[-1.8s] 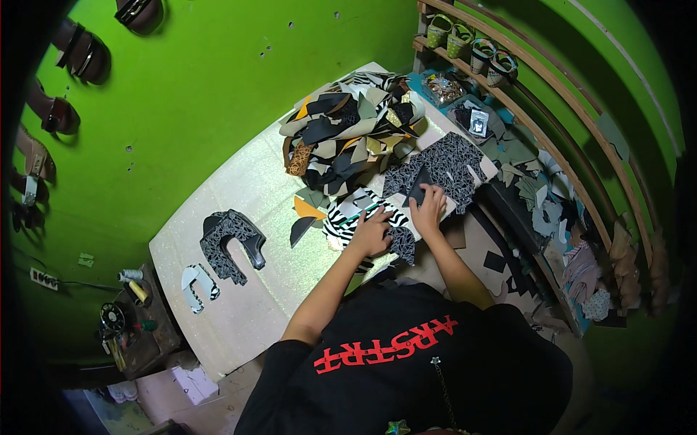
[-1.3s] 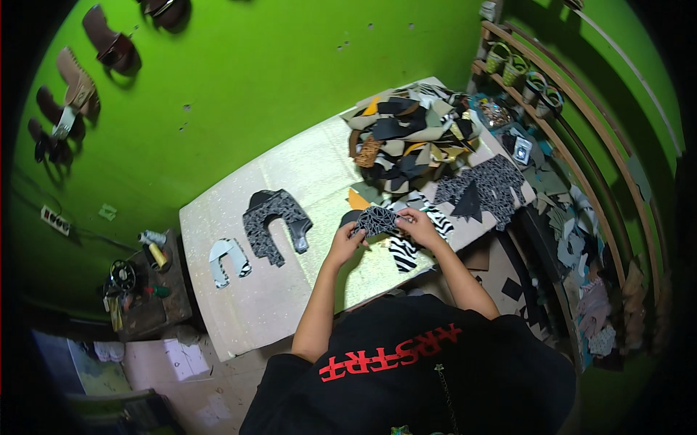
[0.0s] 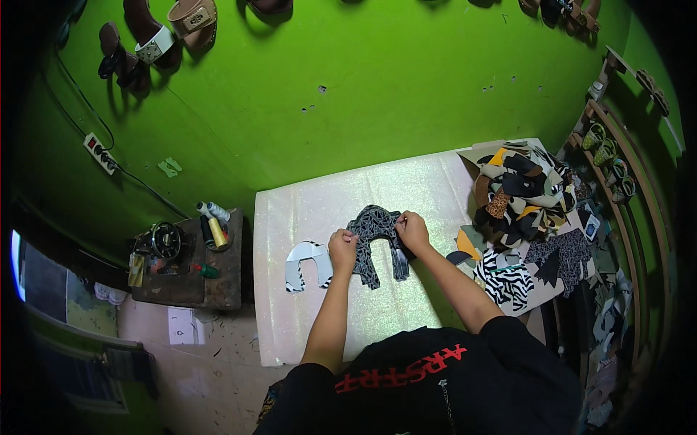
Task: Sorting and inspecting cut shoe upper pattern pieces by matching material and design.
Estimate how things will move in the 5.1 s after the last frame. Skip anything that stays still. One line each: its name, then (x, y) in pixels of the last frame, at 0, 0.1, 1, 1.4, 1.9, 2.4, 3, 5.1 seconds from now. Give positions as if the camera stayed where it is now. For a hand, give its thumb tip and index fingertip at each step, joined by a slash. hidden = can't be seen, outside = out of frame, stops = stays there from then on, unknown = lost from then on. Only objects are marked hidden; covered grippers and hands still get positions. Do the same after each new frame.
left hand: (357, 238)/(350, 236) (356, 239)/(349, 236) (390, 242)/(383, 233) (390, 239)/(387, 235) (424, 254)/(398, 251) (514, 267)/(515, 264) (529, 265)/(530, 259) (540, 284)/(548, 275)
right hand: (397, 226)/(403, 221) (398, 226)/(404, 219) (372, 206)/(387, 205) (382, 207)/(391, 202) (460, 250)/(460, 246) (539, 264)/(549, 259) (544, 268)/(550, 265) (571, 256)/(571, 257)

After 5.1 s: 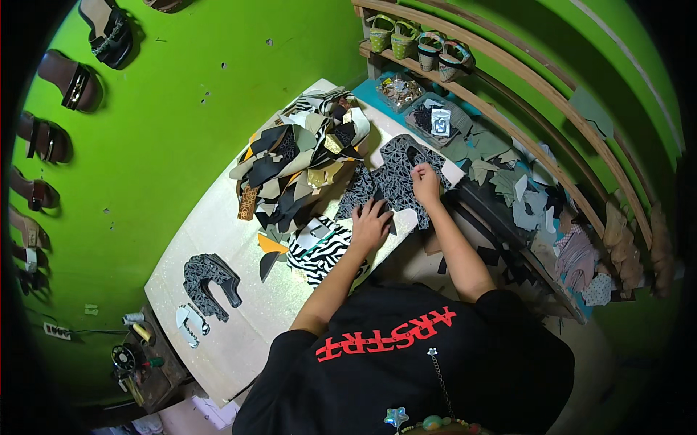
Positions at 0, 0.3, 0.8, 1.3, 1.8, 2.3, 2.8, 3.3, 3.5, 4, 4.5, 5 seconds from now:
large web-patterned U-shaped upper piece: (396, 177) (399, 171) (367, 179) (286, 224) (245, 260) (202, 267) stops
left hand: (387, 226)/(390, 212) (387, 211)/(381, 198) (358, 187)/(360, 186) (259, 237)/(271, 238) (244, 299)/(237, 287) (209, 303)/(203, 296) (207, 298)/(199, 296) (260, 274)/(260, 271) (299, 258)/(299, 255) (351, 230)/(349, 219) (363, 218)/(355, 204) (352, 205)/(350, 203)
right hand: (413, 173)/(416, 173) (410, 172)/(413, 169) (398, 196)/(398, 190) (320, 233)/(319, 231) (277, 260)/(277, 257) (229, 264)/(231, 259) (231, 260)/(235, 253) (336, 230)/(340, 221) (373, 217)/(391, 206) (371, 209)/(386, 198) (408, 196)/(410, 189) (385, 216)/(394, 206)

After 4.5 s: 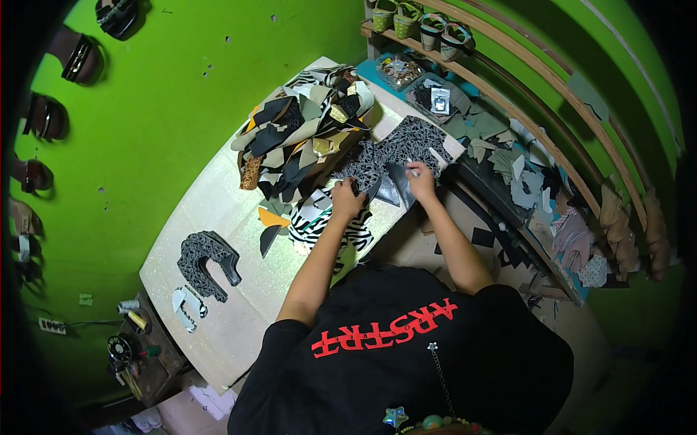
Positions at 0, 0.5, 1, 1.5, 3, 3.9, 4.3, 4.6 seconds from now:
black-and-gray web-patterned upper piece: (357, 172) (355, 165) (352, 163) (354, 162) (286, 241) (194, 253) (198, 250) (200, 248)
black triangular piece: (388, 189) (373, 189) (366, 183) (369, 193) (370, 199) stops
left hand: (362, 195)/(353, 181) (351, 182)/(349, 181) (344, 175)/(340, 179) (344, 177)/(339, 176) (272, 240)/(278, 237) (195, 270)/(193, 269) (199, 267)/(193, 267) (202, 267)/(190, 266)
right hand: (407, 173)/(408, 167) (384, 193)/(393, 183) (367, 191)/(385, 177) (376, 203)/(386, 189) (296, 231)/(294, 224) (207, 246)/(209, 239) (210, 241)/(212, 229) (212, 241)/(216, 224)

